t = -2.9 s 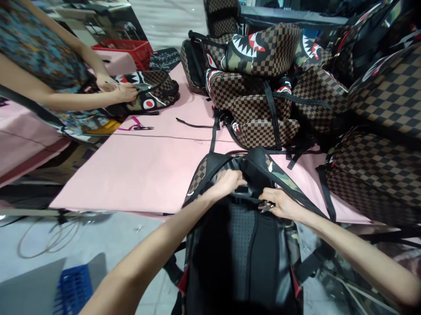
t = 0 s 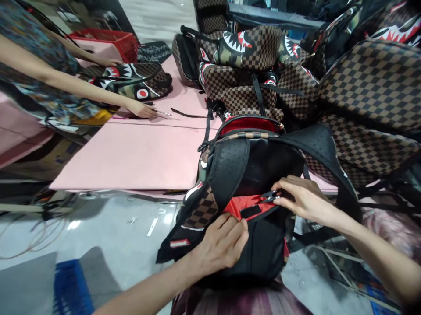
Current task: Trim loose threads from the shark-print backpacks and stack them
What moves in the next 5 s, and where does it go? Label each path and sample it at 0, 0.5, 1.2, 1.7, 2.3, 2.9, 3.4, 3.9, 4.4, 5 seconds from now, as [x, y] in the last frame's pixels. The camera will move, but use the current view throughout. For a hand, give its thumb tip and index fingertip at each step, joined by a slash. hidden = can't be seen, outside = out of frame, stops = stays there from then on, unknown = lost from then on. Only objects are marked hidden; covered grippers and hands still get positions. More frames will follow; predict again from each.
checkered shark-print backpack: [247, 206] [249, 217] [245, 216] [237, 222] [239, 223] [240, 223] [239, 224] [233, 196] [254, 179] [258, 182]
small black thread snips: [270, 197] [265, 214] [260, 209] hidden hidden hidden hidden [316, 189] [316, 225] [328, 243]
left hand: [243, 231]/[247, 231] [244, 241]/[249, 248] [245, 234]/[244, 238] [239, 203]/[237, 200] [233, 193]/[229, 195] [231, 194]/[228, 197] [222, 187]/[225, 192] [190, 261]/[196, 238] [231, 228]/[232, 209] [233, 230]/[233, 209]
right hand: [274, 200]/[274, 193] [268, 215]/[267, 211] [264, 213]/[263, 210] [255, 184]/[256, 185] [251, 197]/[253, 196] [247, 199]/[249, 197] [251, 174]/[249, 172] [302, 190]/[301, 188] [307, 217]/[299, 213] [326, 245]/[323, 232]

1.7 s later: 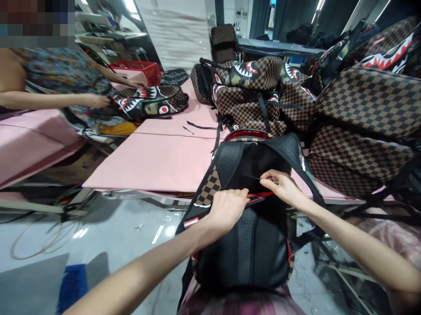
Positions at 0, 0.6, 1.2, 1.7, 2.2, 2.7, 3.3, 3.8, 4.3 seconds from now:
checkered shark-print backpack: [245, 214] [247, 217] [248, 217] [247, 216] [240, 198] [260, 181] [263, 184] [274, 185] [265, 192]
small black thread snips: hidden hidden hidden hidden [316, 189] [319, 224] [333, 244] [275, 243] hidden
left hand: [247, 198]/[245, 196] [241, 190]/[238, 192] [240, 191]/[237, 194] [233, 182]/[235, 187] [199, 256]/[206, 234] [238, 227]/[239, 208] [240, 230]/[240, 209] [265, 226]/[267, 212] [241, 232]/[247, 219]
right hand: [261, 181]/[261, 183] [257, 193]/[259, 193] [254, 195]/[255, 194] [257, 173]/[255, 172] [303, 189]/[303, 189] [310, 216]/[303, 214] [331, 247]/[328, 234] [270, 235]/[275, 221] [304, 233]/[298, 233]

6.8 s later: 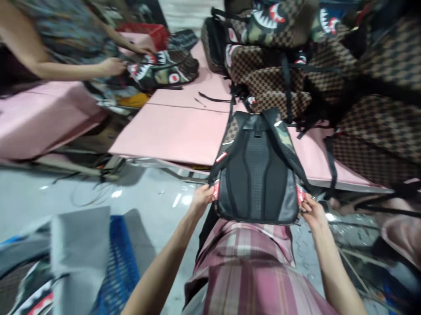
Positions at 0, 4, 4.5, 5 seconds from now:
checkered shark-print backpack: [257, 171] [128, 136] stops
checkered shark-print backpack: [273, 22] [271, 73] [227, 166] [236, 162]
small black thread snips: [311, 199] [326, 161] [279, 163] hidden
left hand: [215, 188]/[213, 191] [221, 113]/[218, 126] [183, 181]/[188, 182] [195, 176]/[209, 174]
right hand: [301, 194]/[307, 200] [321, 155]/[314, 158] [276, 160]/[272, 162] [293, 162]/[285, 166]

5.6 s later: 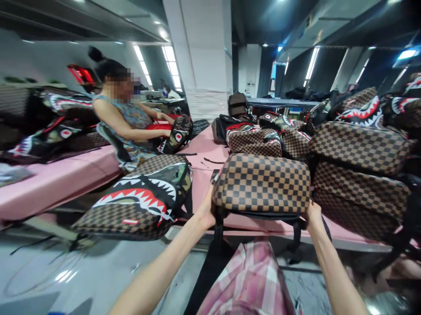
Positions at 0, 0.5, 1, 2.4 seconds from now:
checkered shark-print backpack: [262, 186] [260, 204] [240, 219] [241, 226]
small black thread snips: hidden hidden [290, 258] [290, 213]
left hand: [216, 185]/[225, 193] [215, 199]/[226, 204] [206, 230]/[198, 221] [263, 230]/[258, 216]
right hand: [302, 196]/[304, 203] [301, 216]/[299, 221] [281, 250]/[278, 249] [291, 214]/[292, 210]

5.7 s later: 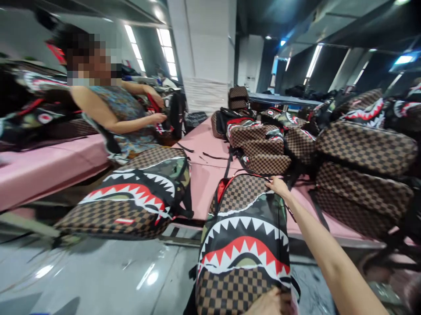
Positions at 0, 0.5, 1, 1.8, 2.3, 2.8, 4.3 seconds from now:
checkered shark-print backpack: [245, 245] [247, 248] [247, 235] [246, 234] [241, 233] [237, 235] [243, 243]
left hand: outside [274, 308]/[280, 314] [251, 208]/[244, 215] [248, 235]/[248, 232] [248, 296]/[256, 288] [241, 301]/[249, 310] [247, 228]/[241, 233]
right hand: [268, 184]/[270, 183] [276, 200]/[271, 197] [272, 302]/[266, 311] [267, 261]/[273, 255] [263, 249]/[266, 249] [212, 256]/[211, 257] [271, 216]/[269, 217]

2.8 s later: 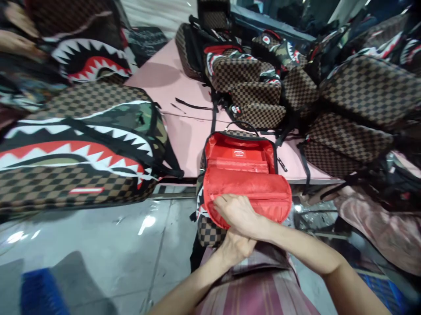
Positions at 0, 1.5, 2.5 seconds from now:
left hand: [252, 236]/[258, 239] [249, 180]/[243, 186] [252, 180]/[247, 182]
right hand: [221, 210]/[219, 210] [270, 168]/[266, 169] unknown

